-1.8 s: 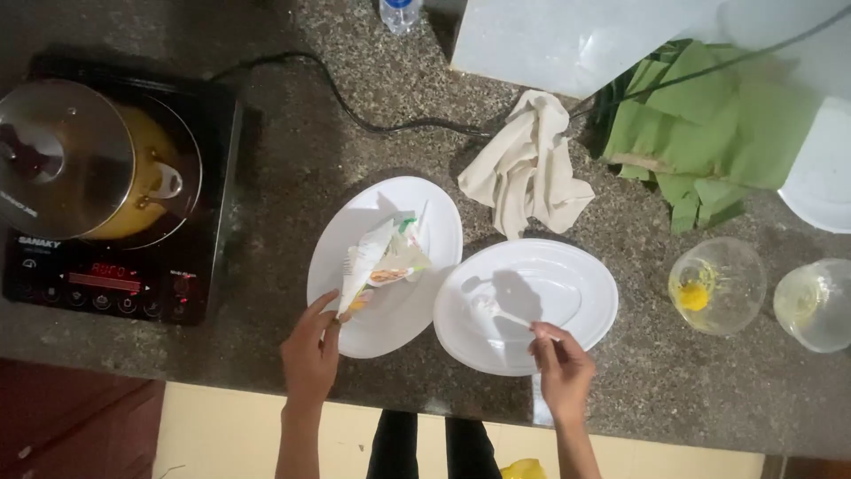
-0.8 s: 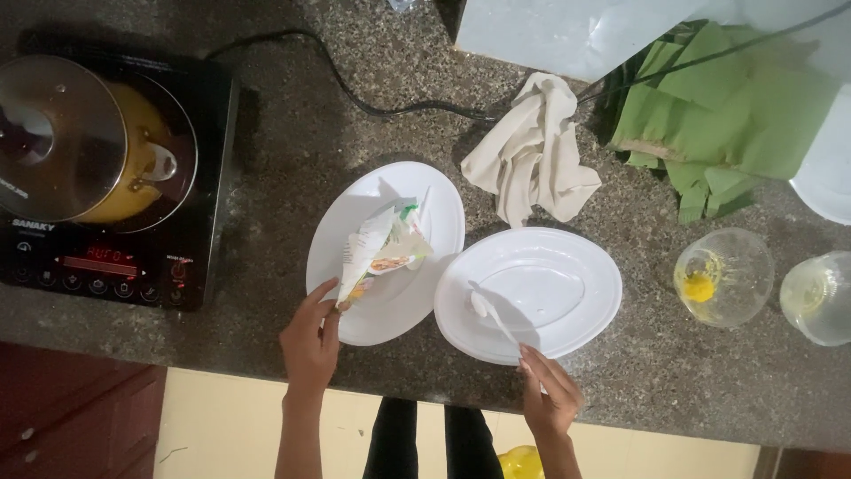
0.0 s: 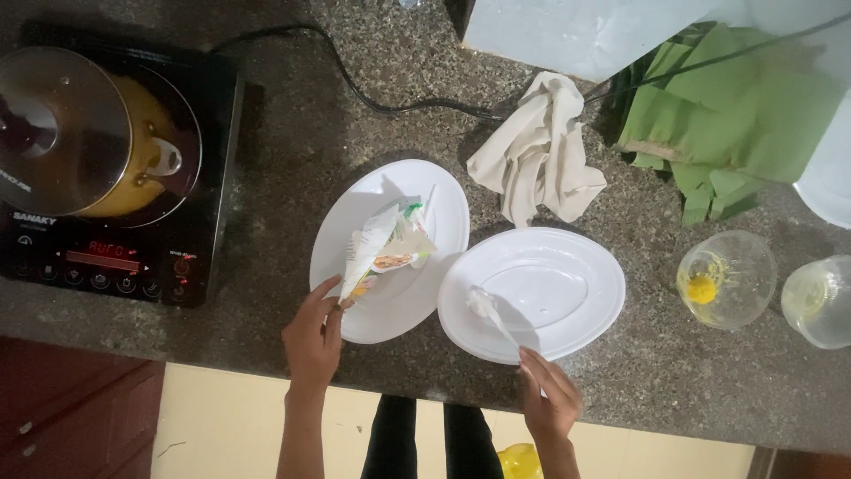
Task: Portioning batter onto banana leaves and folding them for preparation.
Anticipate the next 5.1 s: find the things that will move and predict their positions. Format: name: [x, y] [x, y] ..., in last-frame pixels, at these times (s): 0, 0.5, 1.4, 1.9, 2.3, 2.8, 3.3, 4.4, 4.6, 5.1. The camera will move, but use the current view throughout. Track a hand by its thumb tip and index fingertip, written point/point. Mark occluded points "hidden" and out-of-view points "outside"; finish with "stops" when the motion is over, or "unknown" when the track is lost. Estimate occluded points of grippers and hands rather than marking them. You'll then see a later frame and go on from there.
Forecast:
green and white seasoning packet: [384, 246] [384, 246] [388, 248] [389, 247] [386, 242] [388, 241] [387, 241] [386, 238] [381, 241] [407, 219]
white plastic spoon: [501, 326] [512, 321] [518, 304] [425, 260] [436, 255] [425, 258] [424, 261] [468, 263] [515, 287] [551, 327]
left hand: [342, 307]/[344, 297] [340, 307]/[343, 299] [350, 311]/[351, 301] [348, 311]/[353, 291] [349, 310]/[349, 299] [353, 308]/[352, 288] [351, 307]/[352, 287] [353, 291]/[350, 278] [342, 294]/[340, 275] [349, 274]/[354, 259]
right hand: [521, 367]/[522, 358] [542, 352]/[539, 340] [559, 336]/[555, 322] [448, 284]/[438, 275] [473, 267]/[469, 260] [451, 282]/[441, 272] [445, 287]/[435, 275] [514, 273]/[502, 272] [558, 301]/[548, 298] [589, 343]/[576, 336]

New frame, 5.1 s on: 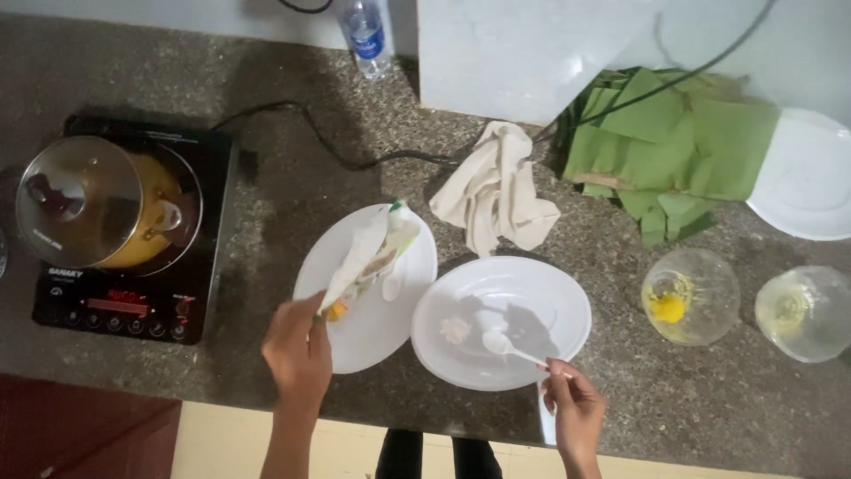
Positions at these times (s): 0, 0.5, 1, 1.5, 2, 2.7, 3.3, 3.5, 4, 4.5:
green and white seasoning packet: [370, 258] [473, 115] [442, 110] stops
white oval plate: [366, 289] [366, 289] [366, 289] [366, 289] [366, 289] [366, 289] [368, 288] [371, 285] [311, 312] [378, 387]
white oval plate: [501, 323] [501, 323] [501, 323] [501, 323] [501, 323] [512, 322] [525, 338] [511, 334] [411, 308] [326, 267]
white plastic spoon: [520, 354] [516, 361] [522, 347] [504, 320] [468, 320] [478, 317] [487, 325] [474, 323] [386, 297] [303, 273]
white plastic spoon: [392, 271] [392, 271] [392, 271] [392, 271] [392, 271] [392, 271] [394, 268] [396, 266] [321, 281] [397, 361]
left hand: [319, 309]/[322, 295] [414, 128]/[421, 116] [393, 95]/[390, 113] [371, 329]/[373, 320] [428, 362]/[435, 365] [441, 367]/[447, 353] [307, 352]/[282, 347] [310, 345]/[306, 340] [228, 394]/[226, 382] [290, 445]/[289, 431]
right hand: [556, 369]/[546, 363] [546, 374]/[539, 369] [550, 362]/[544, 357] [532, 330]/[529, 328] [496, 323]/[493, 318] [590, 348]/[598, 341] [579, 362]/[582, 390] [565, 357]/[563, 373] [461, 315]/[466, 325] [427, 283]/[437, 266]

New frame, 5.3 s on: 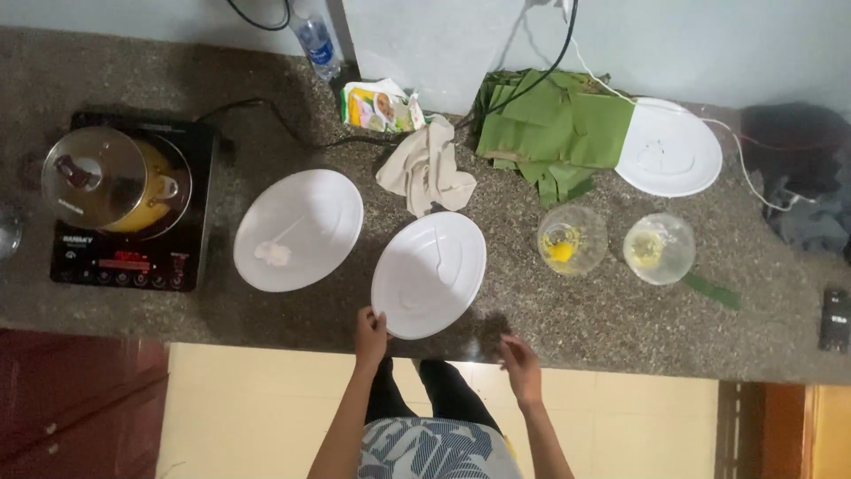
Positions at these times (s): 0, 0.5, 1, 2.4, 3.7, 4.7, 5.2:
white plastic spoon: [440, 259] [448, 236] [345, 221] [331, 215] stops
large banana leaf piece: [553, 130] [553, 130] [553, 130] [555, 133] [441, 294] [438, 291] [419, 298]
left hand: [382, 313]/[377, 309] [385, 315]/[380, 315] [354, 294]/[353, 293] [399, 309]/[402, 310] [408, 340]/[399, 327] [400, 297]/[425, 288] [406, 293]/[411, 301]
right hand: [502, 345]/[501, 338] [442, 251]/[449, 243] [343, 218]/[349, 217] [481, 175]/[485, 155] [488, 270]/[505, 244] [449, 325]/[429, 314] [458, 298]/[465, 287]

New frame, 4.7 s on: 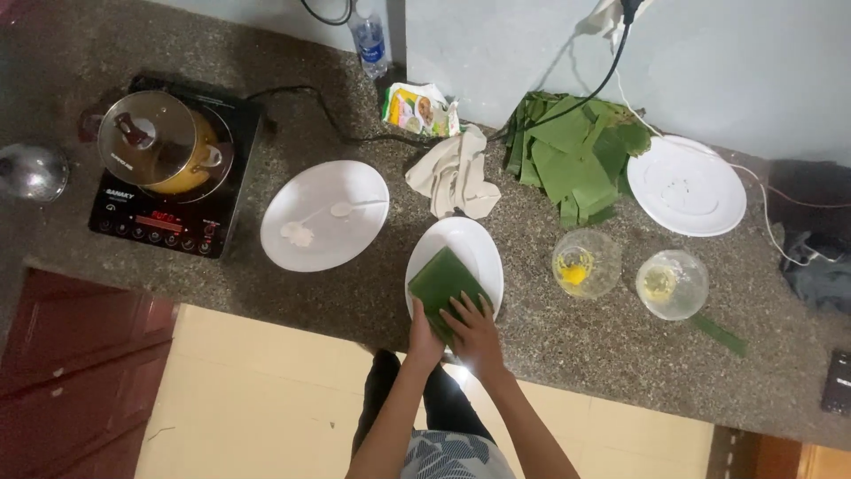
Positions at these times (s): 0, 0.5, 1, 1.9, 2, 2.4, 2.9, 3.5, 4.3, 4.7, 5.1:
white oval plate: [453, 282] [455, 284] [470, 276] [456, 271] stops
off-white cloth: [453, 174] [453, 174] [453, 174] [453, 174] [453, 174] [450, 166] [457, 269] [501, 281] [516, 268] [451, 263] [515, 275]
large banana leaf piece: [449, 293] [428, 295] [421, 272] [446, 292] [442, 283] [443, 255] [457, 264] [459, 273] stops
left hand: [412, 292]/[437, 288] [419, 290]/[421, 299] [418, 268]/[403, 281] [425, 288]/[417, 279] [424, 278]/[408, 273] [429, 262]/[417, 258] [436, 278]/[431, 288] [433, 279]/[424, 279] [432, 278]/[423, 279] [427, 280]/[424, 280] [433, 275]/[429, 271]
right hand: [455, 327]/[438, 313] [468, 302]/[476, 293] [490, 315]/[491, 319] [474, 276]/[487, 270] [480, 267]/[497, 256] [436, 199]/[451, 167] [452, 289]/[467, 271] [487, 300]/[485, 271] [500, 287]/[513, 259] [438, 293]/[435, 262] [513, 302]/[519, 270]

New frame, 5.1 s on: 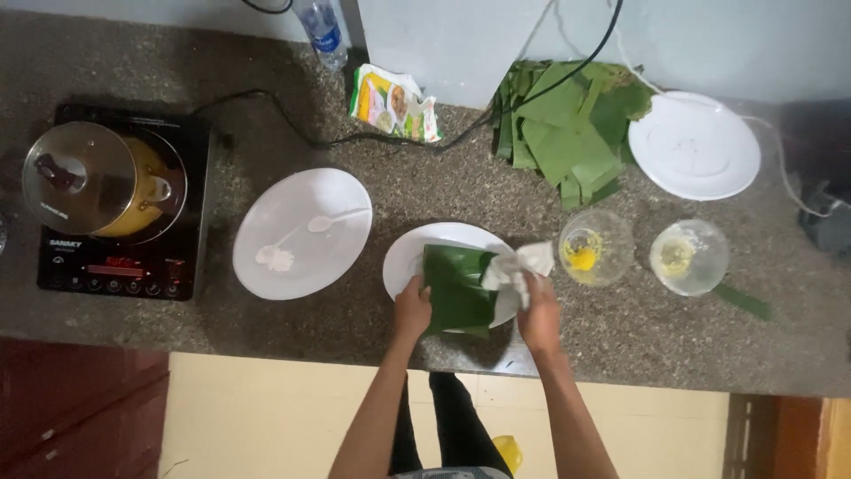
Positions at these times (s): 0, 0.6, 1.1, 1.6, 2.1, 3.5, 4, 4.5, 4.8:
off-white cloth: [519, 270] [564, 296] [446, 282] [491, 275] [477, 284] [459, 279] [474, 274] [465, 280] [465, 282]
large banana leaf piece: [460, 287] [450, 259] [448, 263] [440, 272] [442, 273] [449, 275] stops
left hand: [429, 286]/[424, 280] [416, 273]/[437, 272] [419, 298]/[420, 292] [423, 295]/[406, 284] [424, 296]/[407, 286] stops
right hand: [521, 299]/[522, 265] [577, 304]/[587, 289] [433, 304]/[427, 283] [477, 303]/[474, 264] [464, 316]/[460, 278] [440, 291]/[432, 274] [461, 276]/[454, 262] [450, 286]/[442, 271] [449, 286]/[438, 273]

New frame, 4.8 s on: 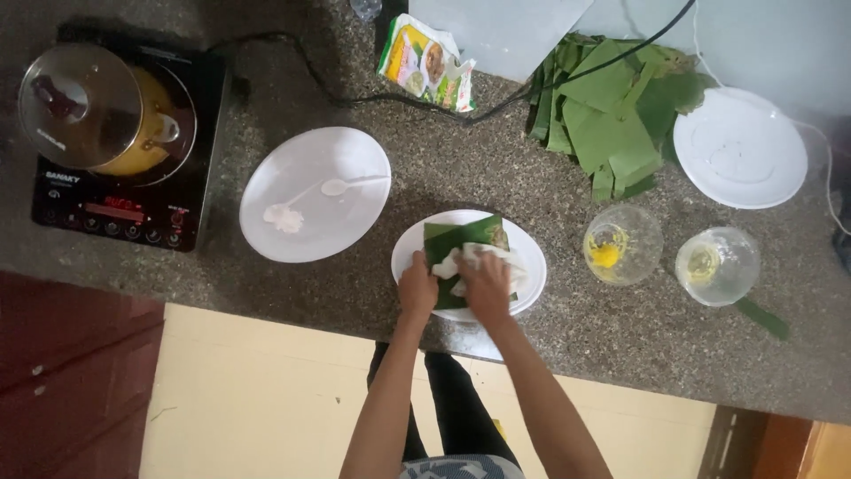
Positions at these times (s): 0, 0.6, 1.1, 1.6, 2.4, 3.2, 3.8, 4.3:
off-white cloth: [481, 267] [516, 262] [559, 291] [564, 308] [466, 269] [524, 261] [476, 254] [534, 245]
large banana leaf piece: [468, 261] [466, 263] [468, 255] [496, 246] [470, 247] [467, 256] stops
left hand: [433, 271]/[427, 265] [439, 269]/[428, 267] [427, 259]/[429, 254] [438, 259]/[438, 250] [437, 271]/[432, 262] stops
right hand: [463, 270]/[454, 255] [500, 258]/[494, 248] [576, 290]/[570, 282] [587, 303]/[576, 298] [445, 297]/[440, 268] [525, 283]/[519, 258] [468, 279]/[457, 258] [531, 268]/[519, 244]

